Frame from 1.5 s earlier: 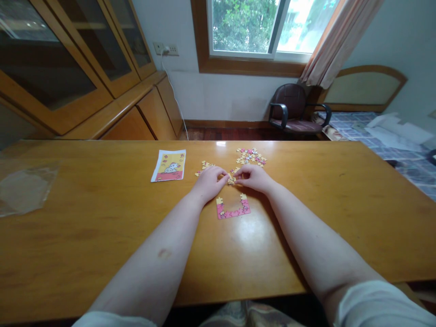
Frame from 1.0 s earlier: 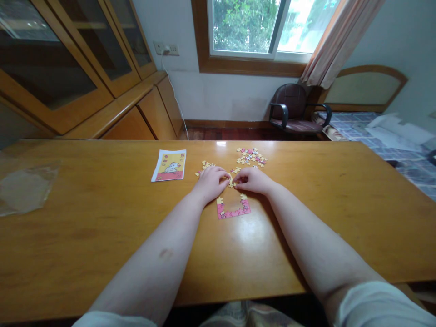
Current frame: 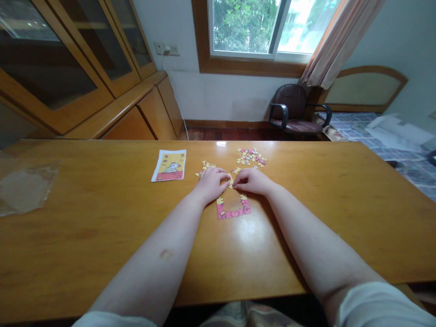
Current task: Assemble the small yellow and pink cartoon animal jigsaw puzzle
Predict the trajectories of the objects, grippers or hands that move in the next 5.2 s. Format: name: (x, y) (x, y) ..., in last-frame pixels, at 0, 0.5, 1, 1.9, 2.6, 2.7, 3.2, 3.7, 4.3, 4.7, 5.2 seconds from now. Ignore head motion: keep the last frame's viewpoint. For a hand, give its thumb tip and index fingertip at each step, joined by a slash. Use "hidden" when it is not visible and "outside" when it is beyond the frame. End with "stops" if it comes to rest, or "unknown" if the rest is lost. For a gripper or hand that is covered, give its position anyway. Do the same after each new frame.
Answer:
left hand: (228, 183)/(230, 181) (216, 172)/(221, 171) (212, 173)/(214, 173) (221, 178)/(224, 174) (223, 179)/(227, 173) (222, 178)/(226, 177) (221, 177)/(223, 177) (197, 167)/(202, 165) (222, 177)/(222, 173) (219, 175)/(217, 175) (222, 177)/(220, 176)
right hand: (236, 187)/(234, 187) (237, 180)/(234, 179) (234, 187)/(229, 177) (235, 176)/(232, 174) (234, 181)/(233, 180) (234, 180)/(233, 179) (233, 182)/(230, 177) (230, 187)/(227, 176) (233, 176)/(231, 171) (233, 174)/(233, 174) (234, 174)/(234, 174)

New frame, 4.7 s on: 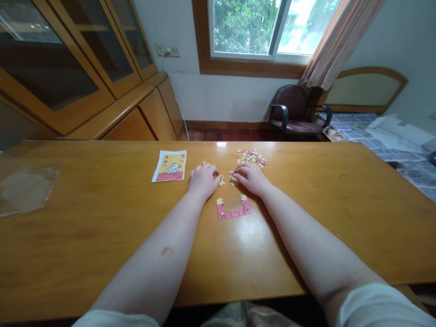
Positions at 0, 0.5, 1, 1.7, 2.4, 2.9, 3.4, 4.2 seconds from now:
left hand: (220, 176)/(218, 175) (223, 177)/(220, 176) (222, 177)/(224, 175) (224, 177)/(225, 175) (229, 178)/(230, 173) (225, 181)/(233, 181) (193, 162)/(197, 156) (192, 172)/(197, 166)
right hand: (233, 175)/(233, 175) (235, 175)/(235, 174) (234, 175)/(233, 174) (232, 179)/(230, 179) (233, 178)/(229, 174) (238, 181)/(237, 179) (236, 187)/(239, 186) (237, 176)/(240, 181)

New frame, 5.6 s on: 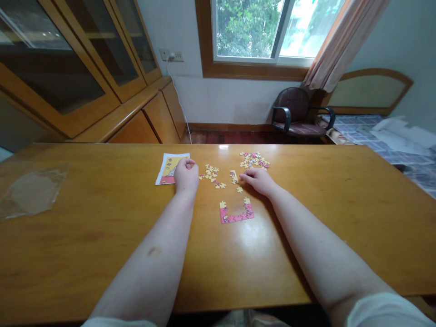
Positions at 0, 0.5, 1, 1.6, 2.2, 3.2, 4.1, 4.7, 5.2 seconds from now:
yellow patterned edge piece: hidden hidden hidden hidden hidden (224, 179) (236, 180) (244, 195) (245, 195)
left hand: (195, 168)/(194, 165) (199, 166)/(199, 164) (193, 164)/(197, 163) (202, 169)/(206, 167) (209, 176)/(214, 173) (224, 181)/(224, 180) (235, 182)/(233, 181) (246, 205)/(237, 203) (246, 205)/(244, 198)
right hand: (241, 176)/(244, 183) (240, 177)/(244, 183) (240, 177)/(244, 183) (240, 177)/(243, 184) (240, 177)/(243, 184) (238, 182)/(240, 184) (239, 182)/(241, 182) (248, 196)/(249, 195) (251, 195)/(250, 196)

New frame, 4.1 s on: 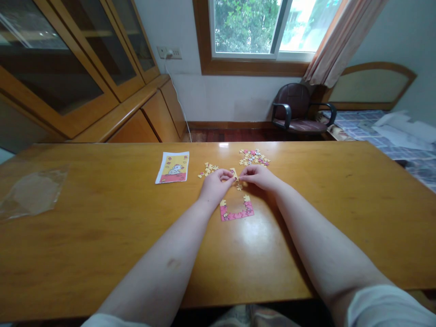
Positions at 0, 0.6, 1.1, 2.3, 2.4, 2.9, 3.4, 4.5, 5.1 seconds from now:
pink U-shaped puzzle section: (237, 215) (237, 215) (237, 215) (235, 215) (235, 215) (230, 216) stops
yellow patterned edge piece: (236, 178) (244, 192) (245, 192) (240, 187) (241, 187) (240, 192) (236, 192) stops
left hand: (235, 179)/(233, 179) (246, 203)/(237, 200) (246, 202)/(244, 196) (276, 250)/(270, 220) (271, 256)/(267, 222) (266, 245)/(255, 213) (263, 244)/(250, 210) stops
right hand: (239, 179)/(241, 180) (248, 193)/(249, 192) (251, 193)/(250, 194) (244, 187)/(241, 185) (244, 187)/(242, 185) (242, 188)/(240, 184) (242, 188)/(244, 185) (240, 175)/(234, 176) (237, 182)/(233, 183)

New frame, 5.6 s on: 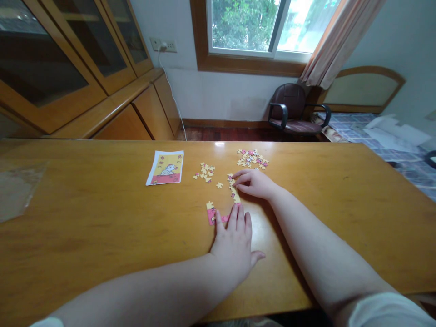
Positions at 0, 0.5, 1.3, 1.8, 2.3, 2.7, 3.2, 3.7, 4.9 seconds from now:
right hand: (238, 187)/(233, 188) (238, 186)/(233, 188) (235, 186)/(231, 188) (233, 190)/(230, 182) (233, 185)/(232, 180) (235, 181)/(233, 180) stops

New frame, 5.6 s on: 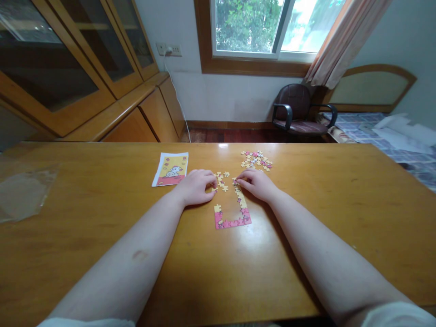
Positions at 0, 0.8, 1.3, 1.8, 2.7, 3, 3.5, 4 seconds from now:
yellow puzzle piece: (225, 188) (228, 191) (232, 196) stops
yellow and pink puzzle piece: hidden hidden hidden (208, 179) (204, 178) (204, 177) (208, 188) (210, 194)
left hand: (214, 190)/(214, 189) (215, 188)/(223, 187) (210, 178)/(216, 176) (203, 179)/(208, 177) (203, 179)/(199, 181) (203, 179)/(200, 181) (209, 190)/(209, 191) (208, 193)/(208, 195)

